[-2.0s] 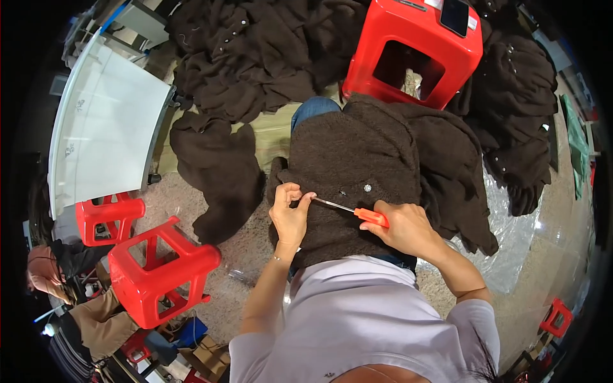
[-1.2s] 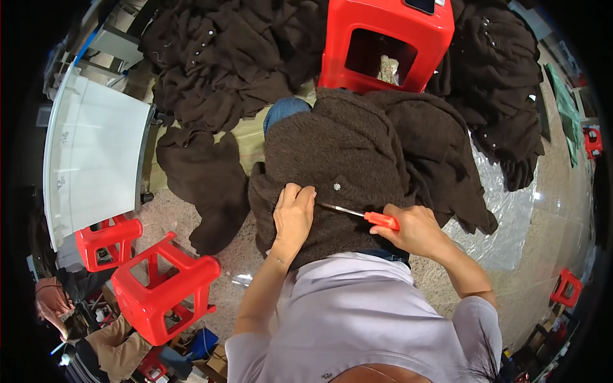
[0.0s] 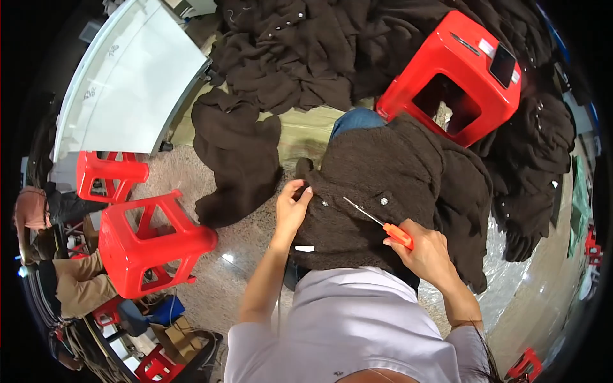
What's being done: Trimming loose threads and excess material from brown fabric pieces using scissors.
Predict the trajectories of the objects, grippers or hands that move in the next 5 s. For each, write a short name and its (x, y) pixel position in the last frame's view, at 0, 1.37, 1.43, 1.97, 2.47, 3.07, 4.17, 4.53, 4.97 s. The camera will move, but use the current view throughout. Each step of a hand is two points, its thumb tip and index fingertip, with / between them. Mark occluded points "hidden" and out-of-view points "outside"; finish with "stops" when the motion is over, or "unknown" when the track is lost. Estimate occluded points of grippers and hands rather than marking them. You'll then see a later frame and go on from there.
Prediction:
orange-handled air blow gun: (397, 235) (451, 209) (444, 212) (448, 200) (514, 221) (415, 226) (388, 178) (383, 178) (387, 185)
brown knit cardigan: (369, 191) (398, 202) (409, 204) (372, 198) (427, 187) (379, 186) (378, 186) (375, 189) (375, 191)
left hand: (311, 190)/(304, 180) (423, 136)/(427, 125) (418, 121)/(432, 118) (245, 164)/(248, 149) (379, 89)/(394, 84) (325, 134)/(328, 135) (335, 142)/(337, 131) (332, 144)/(333, 133) (331, 145)/(331, 135)
right hand: (389, 242)/(403, 235) (440, 209)/(453, 201) (429, 210)/(441, 202) (434, 204)/(442, 190) (499, 217)/(511, 199) (402, 243)/(413, 195) (381, 188)/(397, 180) (376, 186)/(394, 181) (380, 195)/(396, 188)

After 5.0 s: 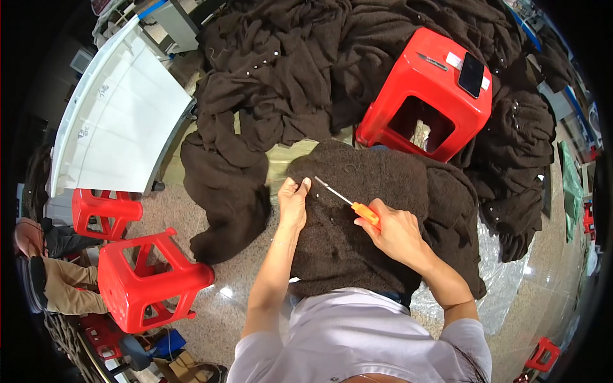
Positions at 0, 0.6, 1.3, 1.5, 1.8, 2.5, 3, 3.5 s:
orange-handled air blow gun: (365, 214) (374, 230) (394, 238) (392, 239) (388, 236) (457, 216) (456, 224) (434, 208)
brown knit cardigan: (356, 218) (356, 213) (357, 212) (358, 212) (355, 210) (351, 203) (203, 189) (225, 166)
left hand: (311, 180)/(310, 171) (320, 200)/(315, 185) (338, 211)/(334, 208) (335, 209)/(335, 203) (333, 214)/(335, 191) (354, 250)/(375, 230) (127, 208)/(111, 201) (276, 178)/(268, 161)
right hand: (359, 224)/(374, 215) (368, 242)/(384, 232) (388, 246)/(401, 237) (386, 246)/(400, 237) (384, 243)/(397, 235) (448, 220)/(450, 213) (448, 225)/(459, 218) (437, 218)/(443, 206)

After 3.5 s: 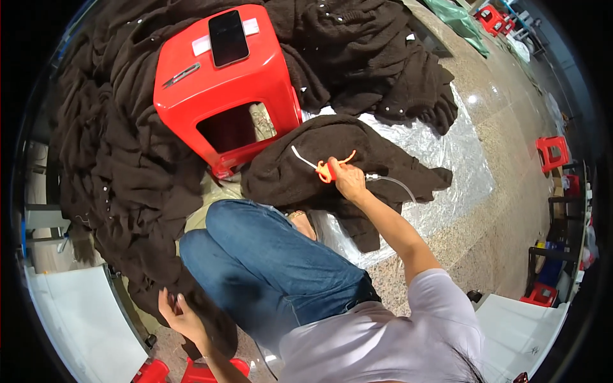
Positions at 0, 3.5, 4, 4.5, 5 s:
orange-handled air blow gun: (327, 171) (409, 216) (302, 230) (233, 274) (202, 291)
brown knit cardigan: (330, 158) (133, 333) (267, 239) (262, 252) (255, 261)
right hand: (337, 176)/(332, 162) (383, 289)/(288, 211) (312, 242)/(277, 210) (233, 284)/(233, 266) (207, 300)/(205, 282)

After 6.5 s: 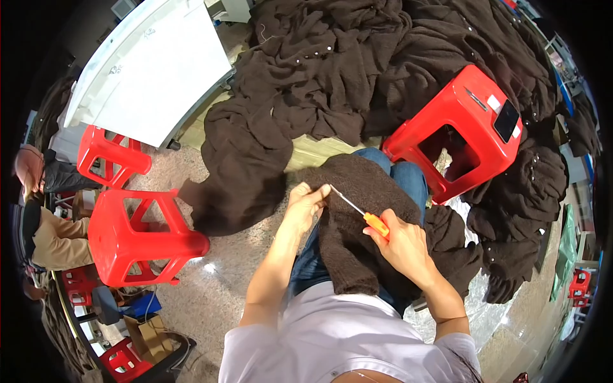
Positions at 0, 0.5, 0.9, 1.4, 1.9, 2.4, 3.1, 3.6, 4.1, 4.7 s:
orange-handled air blow gun: (375, 224) (373, 235) (376, 255) (469, 259) (441, 257) (548, 238) (459, 259) (383, 266) (395, 285) (405, 296)
brown knit cardigan: (359, 220) (362, 220) (364, 220) (389, 233) (306, 179) (370, 213) (385, 219) (389, 222) stops
left hand: (321, 180)/(324, 183) (310, 180)/(317, 187) (313, 190)/(317, 190) (396, 255)/(410, 255) (311, 111)/(320, 37) unknown
right hand: (368, 231)/(386, 224) (365, 244)/(385, 238) (371, 262)/(390, 254) (460, 259)/(476, 242) (405, 273)/(458, 240) (529, 258)/(538, 221) (452, 263)/(466, 235) (377, 271)/(389, 264) (385, 289)/(399, 284) (396, 299)/(408, 294)

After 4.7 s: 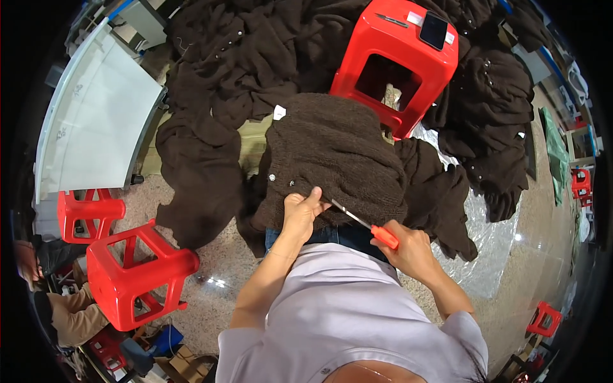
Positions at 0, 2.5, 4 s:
orange-handled air blow gun: (384, 237) (561, 158) (412, 181)
brown knit cardigan: (330, 163) (224, 157) (224, 157)
brown knit cardigan: (433, 191) (508, 159) (333, 169)
left hand: (318, 186)/(325, 189) (419, 132)/(440, 105) (333, 148)/(323, 132)
right hand: (375, 243)/(386, 234) (529, 164)/(536, 139) (405, 188)/(413, 169)

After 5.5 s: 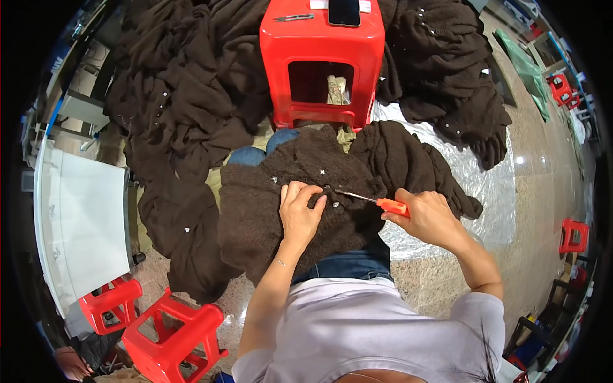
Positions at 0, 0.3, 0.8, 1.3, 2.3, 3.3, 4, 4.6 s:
orange-handled air blow gun: (392, 207) (387, 215) (401, 225) (399, 218) (432, 120) (304, 243) (288, 243) (289, 245)
brown knit cardigan: (299, 203) (301, 205) (301, 203) (299, 205) (272, 156) (272, 206) stops
left hand: (322, 198)/(319, 191) (324, 202)/(322, 193) (338, 213)/(336, 203) (337, 217)/(334, 209) (146, 71)/(159, 40) (229, 214)/(223, 203) (229, 218)/(221, 207) (228, 222)/(220, 210)
right hand: (384, 219)/(404, 209) (383, 225)/(403, 215) (396, 236)/(411, 226) (389, 229)/(400, 220) (408, 138)/(416, 111) (295, 256)/(306, 241) (283, 256)/(296, 241) (284, 257)/(297, 243)

